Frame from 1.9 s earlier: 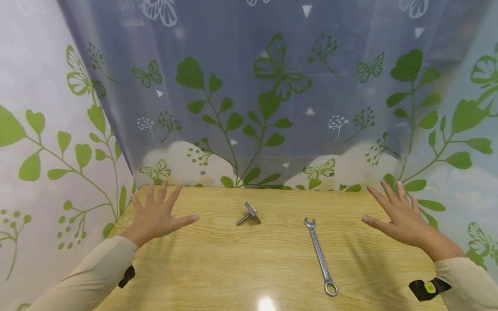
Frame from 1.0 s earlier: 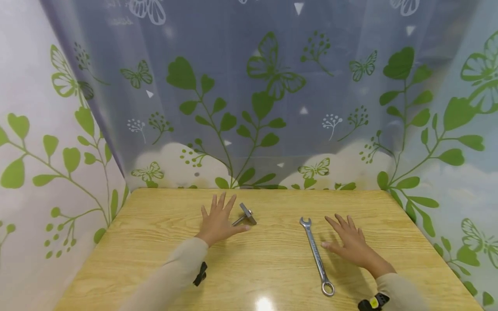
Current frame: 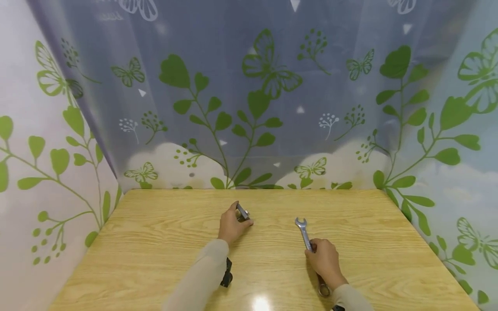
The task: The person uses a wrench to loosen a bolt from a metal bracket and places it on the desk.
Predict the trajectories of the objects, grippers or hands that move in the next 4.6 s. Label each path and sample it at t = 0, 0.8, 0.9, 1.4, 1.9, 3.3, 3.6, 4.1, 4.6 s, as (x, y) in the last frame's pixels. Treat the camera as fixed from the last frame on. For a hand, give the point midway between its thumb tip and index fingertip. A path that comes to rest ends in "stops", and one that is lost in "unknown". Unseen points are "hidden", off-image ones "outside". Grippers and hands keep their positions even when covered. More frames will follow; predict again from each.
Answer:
silver combination wrench: (313, 255) (314, 254) (315, 253) (313, 239) (299, 238) (272, 251) (269, 251) (269, 252) (275, 250)
left hand: (245, 207) (246, 205) (245, 204) (247, 203) (248, 205) (245, 215) (244, 215) (246, 216) (248, 217)
right hand: (305, 243) (305, 247) (306, 245) (305, 232) (291, 233) (268, 246) (265, 248) (265, 249) (271, 247)

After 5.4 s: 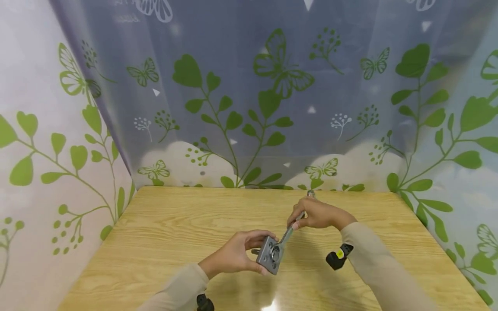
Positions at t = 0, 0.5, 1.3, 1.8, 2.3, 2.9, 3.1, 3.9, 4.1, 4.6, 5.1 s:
gray square metal bracket with bolt: (270, 255) (272, 258) (256, 226) (253, 225) (251, 226) (253, 226) (255, 225) (270, 258) (271, 259) (256, 240) (249, 224)
silver combination wrench: (293, 225) (293, 223) (304, 241) (291, 250) (282, 254) (284, 252) (286, 247) (288, 223) (287, 223) (310, 219) (300, 236)
left hand: (271, 248) (272, 251) (256, 219) (254, 219) (253, 221) (255, 221) (255, 219) (270, 247) (270, 247) (257, 232) (249, 219)
right hand: (287, 225) (289, 223) (297, 235) (284, 243) (278, 248) (278, 247) (281, 242) (283, 224) (284, 223) (302, 217) (293, 231)

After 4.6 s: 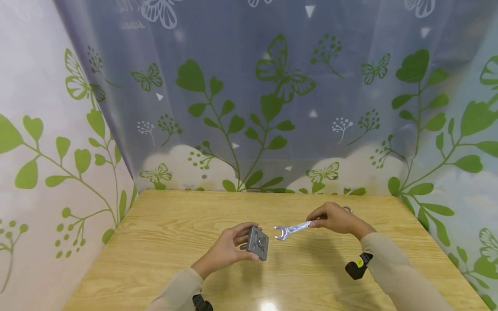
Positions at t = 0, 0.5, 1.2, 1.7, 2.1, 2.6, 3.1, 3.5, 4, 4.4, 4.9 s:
gray square metal bracket with bolt: (258, 244) (251, 227) (250, 225) (251, 226) (253, 226) (256, 230) (261, 246) (268, 255) (269, 258) (260, 247) (250, 232)
silver combination wrench: (312, 222) (302, 239) (278, 255) (275, 259) (273, 257) (285, 247) (290, 228) (285, 222) (289, 222) (309, 215) (298, 239)
left hand: (259, 235) (252, 222) (253, 221) (254, 221) (255, 221) (256, 225) (262, 239) (268, 249) (269, 252) (262, 240) (251, 225)
right hand: (304, 221) (295, 234) (273, 247) (271, 252) (270, 252) (280, 245) (284, 227) (281, 221) (287, 220) (302, 217) (292, 233)

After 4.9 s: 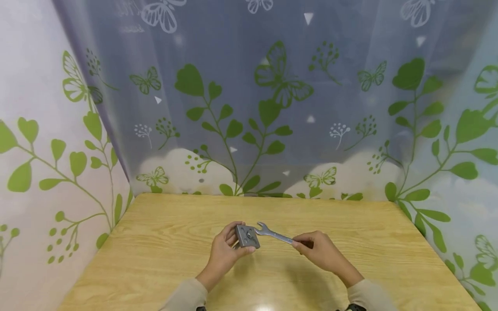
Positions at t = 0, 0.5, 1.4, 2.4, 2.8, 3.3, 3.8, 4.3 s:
gray square metal bracket with bolt: (247, 237) (247, 235) (247, 234) (258, 245) (264, 261) (267, 270) (256, 255) (252, 244)
silver combination wrench: (296, 244) (282, 258) (270, 265) (290, 242) (285, 230) (283, 233) (308, 228) (298, 254)
left hand: (248, 230) (249, 229) (250, 229) (258, 239) (266, 255) (268, 263) (256, 249) (253, 237)
right hand: (289, 238) (277, 252) (267, 259) (284, 239) (281, 229) (282, 230) (301, 228) (292, 249)

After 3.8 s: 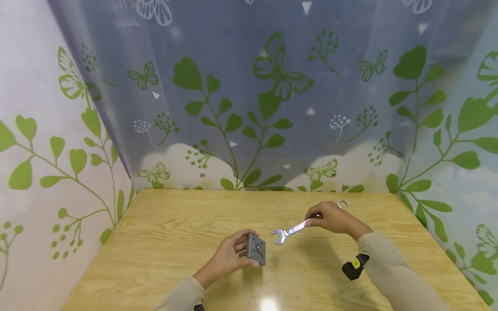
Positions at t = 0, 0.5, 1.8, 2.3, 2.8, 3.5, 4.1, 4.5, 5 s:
gray square metal bracket with bolt: (257, 249) (253, 238) (249, 233) (250, 232) (255, 236) (267, 261) (263, 262) (256, 244) (251, 235)
silver combination wrench: (309, 221) (298, 247) (272, 266) (278, 257) (289, 236) (281, 225) (299, 226) (309, 234) (301, 242)
left hand: (257, 242) (253, 231) (252, 227) (253, 226) (255, 230) (269, 255) (265, 255) (258, 239) (253, 231)
right hand: (301, 221) (292, 242) (268, 260) (274, 253) (283, 232) (279, 224) (294, 225) (301, 231) (296, 237)

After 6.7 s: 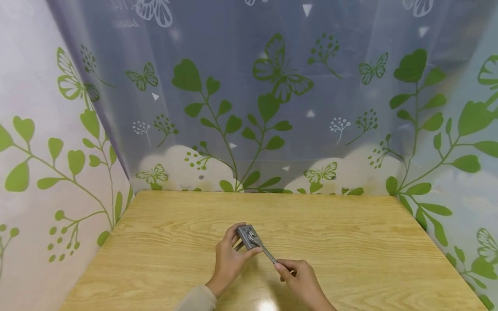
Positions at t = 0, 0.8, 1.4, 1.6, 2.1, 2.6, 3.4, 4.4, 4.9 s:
gray square metal bracket with bolt: (249, 237) (261, 246) (270, 269) (270, 270) (266, 272) (262, 253) (253, 242) (253, 238) (258, 242)
silver combination wrench: (277, 264) (292, 245) (283, 232) (282, 231) (298, 232) (312, 242) (291, 263) (280, 263) (290, 253)
left hand: (254, 231) (261, 241) (271, 261) (270, 262) (267, 264) (263, 248) (257, 237) (257, 233) (260, 237)
right hand: (272, 258) (286, 241) (280, 232) (279, 232) (292, 231) (302, 237) (286, 257) (275, 259) (285, 248)

